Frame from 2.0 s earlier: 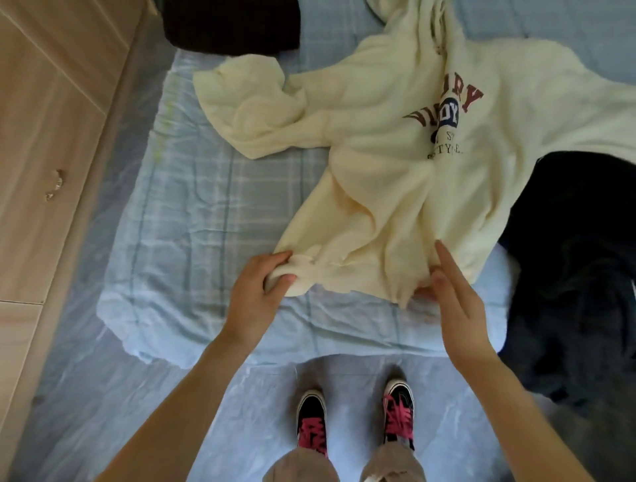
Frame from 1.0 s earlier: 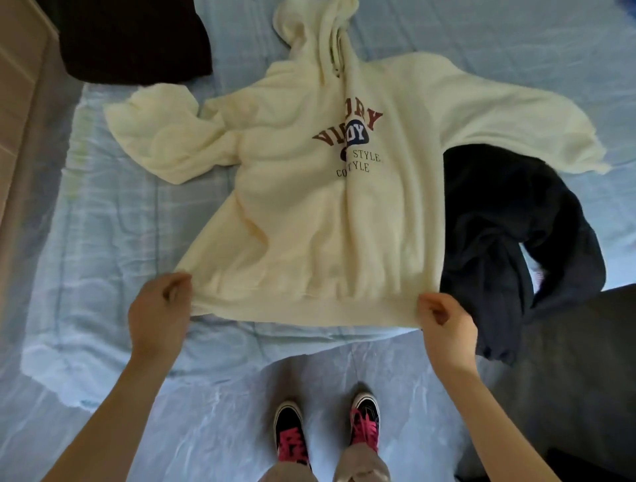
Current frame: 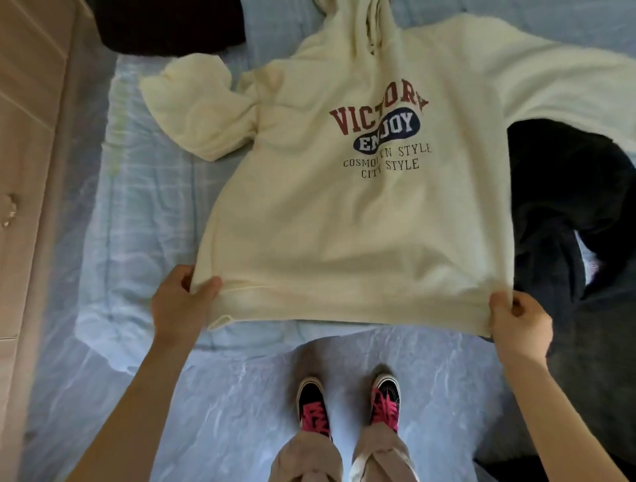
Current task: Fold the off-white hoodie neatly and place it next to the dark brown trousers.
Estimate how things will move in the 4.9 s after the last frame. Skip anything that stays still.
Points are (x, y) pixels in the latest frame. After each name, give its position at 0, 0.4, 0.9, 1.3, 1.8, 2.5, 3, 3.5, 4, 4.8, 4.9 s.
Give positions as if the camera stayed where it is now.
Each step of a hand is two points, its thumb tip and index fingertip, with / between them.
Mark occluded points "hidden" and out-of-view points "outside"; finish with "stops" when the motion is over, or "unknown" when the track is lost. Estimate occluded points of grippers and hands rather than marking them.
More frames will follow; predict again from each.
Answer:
off-white hoodie: (373, 174) (368, 165) (367, 162) (368, 126) (278, 74) (215, 88) (284, 91) (382, 164) (370, 144) (312, 146) (316, 148)
left hand: (216, 278)/(203, 273) (309, 227)/(311, 199) (291, 231)/(285, 204) (195, 117)/(147, 95) (70, 96)/(19, 78) (60, 124)/(10, 98) (183, 57)/outside (362, 126)/(392, 92) (278, 66)/(249, 53) (211, 53)/(205, 62) (217, 45)/(214, 51)
right hand: (499, 297)/(497, 303) (352, 217)/(350, 187) (359, 227)/(361, 200) (313, 134)/(309, 115) (159, 92)/(151, 65) (117, 119)/(111, 96) outside (378, 68)/(399, 40) (364, 83)/(357, 59) (274, 87)/(270, 77) (278, 71)/(277, 58)

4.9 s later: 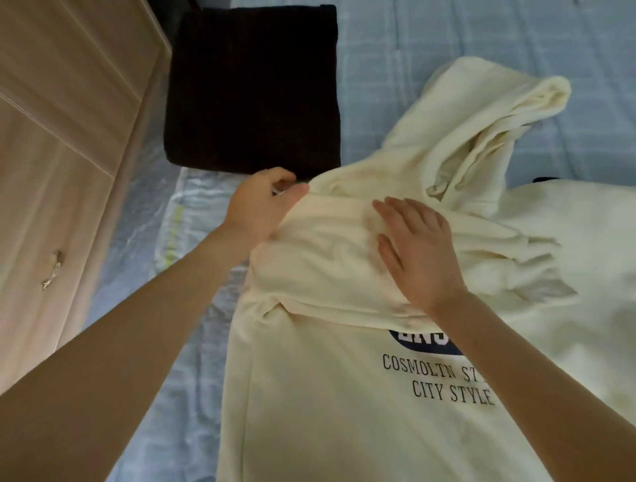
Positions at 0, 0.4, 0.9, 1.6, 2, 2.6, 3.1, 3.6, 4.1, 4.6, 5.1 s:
off-white hoodie: (422, 353) (421, 333) (418, 347) (431, 365) (433, 378) (562, 375) (572, 326) (635, 332) (554, 338) (503, 368) (440, 359)
left hand: (305, 183)/(298, 182) (291, 142)/(291, 138) (283, 237)/(265, 237) (369, 275)/(367, 234) (403, 296)/(400, 255) (556, 301)/(546, 259) outside outside outside (494, 243)/(475, 202) (314, 258)/(285, 229)
right hand: (383, 235)/(381, 206) (419, 212)/(426, 216) (502, 256)/(530, 247) (462, 271)/(464, 231) (505, 299)/(502, 260) outside outside outside outside (606, 292)/(601, 238) (466, 308)/(453, 265)

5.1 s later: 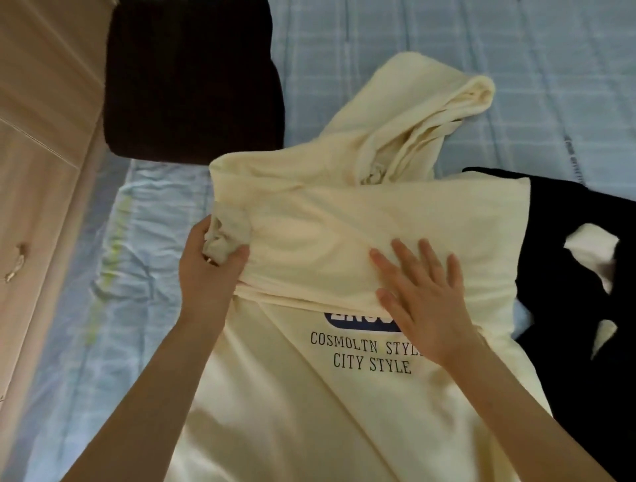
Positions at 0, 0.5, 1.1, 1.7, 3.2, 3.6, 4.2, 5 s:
off-white hoodie: (358, 333) (358, 333) (371, 274) (396, 226) (357, 338) (361, 342) (361, 347) (346, 361)
left hand: (248, 245)/(220, 218) (290, 264)/(296, 232) (379, 126)/(386, 105) (375, 98)/(383, 78) (342, 278)/(380, 266) (369, 272)/(353, 197) (363, 223)/(356, 177) (352, 312)/(344, 273)
right hand: (385, 287)/(379, 249) (410, 249)/(408, 219) (464, 132)/(467, 107) (462, 94)/(473, 80) (406, 216)/(420, 178) (436, 256)/(458, 197) (385, 222)/(384, 183) (373, 309)/(379, 272)

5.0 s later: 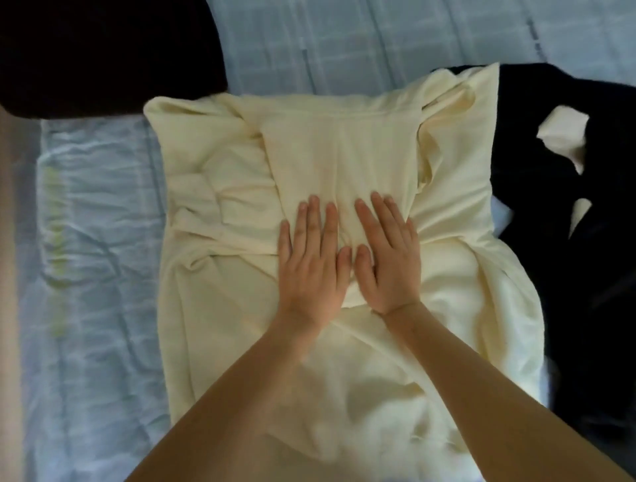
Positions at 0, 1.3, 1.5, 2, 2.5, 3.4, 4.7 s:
off-white hoodie: (343, 298) (352, 282) (354, 290) (357, 292) (360, 311) (337, 288) (357, 320)
left hand: (341, 247)/(325, 210) outside/(241, 465) outside/(217, 457) outside outside (232, 477)/(219, 426) outside
right hand: (362, 239)/(361, 201) (354, 478)/(336, 448) outside/(343, 443) (374, 476)/(371, 435) outside/(289, 422) (457, 439)/(453, 393) (488, 480)/(501, 453)

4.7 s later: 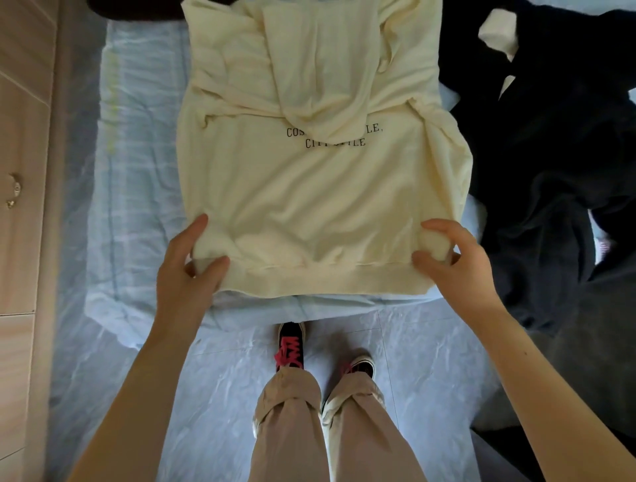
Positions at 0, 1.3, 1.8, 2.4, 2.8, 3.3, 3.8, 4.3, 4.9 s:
off-white hoodie: (323, 144) (316, 73) (324, 65) (322, 59) (323, 60) (331, 61) (334, 58) (326, 53) (327, 72)
left hand: (227, 258)/(203, 215) (219, 40)/(188, 19) (216, 41)/(188, 23) (252, 23)/outside (276, 15)/(277, 10) (269, 5)/(273, 15) (260, 9)/outside outside (249, 37)/(245, 17)
right hand: (414, 255)/(422, 227) (392, 38)/(405, 18) (399, 20)/(411, 2) outside (388, 17)/outside outside outside outside (380, 22)/(381, 3)

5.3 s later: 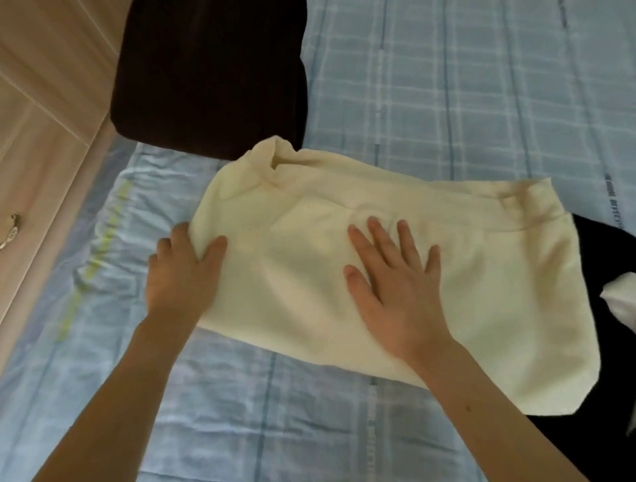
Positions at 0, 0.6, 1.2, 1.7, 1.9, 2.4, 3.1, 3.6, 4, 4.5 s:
off-white hoodie: (393, 283) (316, 326) (194, 403) (216, 380) (200, 399) (357, 333) (375, 340) (361, 324) (383, 352) (367, 343)
left hand: (219, 241)/(187, 233) (174, 319)/(159, 323) (20, 421)/outside (41, 443)/(22, 351) outside (454, 373)/(441, 283) (477, 385)/(476, 309) (417, 372)/(441, 323) (403, 346)/(377, 286) (368, 334)/(327, 284)
right hand: (352, 264)/(355, 220) (315, 330)/(308, 282) (174, 379)/(187, 319) (217, 375)/(227, 317) (257, 363)/(267, 301) (445, 330)/(439, 305) (478, 330)/(446, 302) (447, 370)/(461, 307) (475, 307)/(474, 248) (399, 293)/(394, 252)

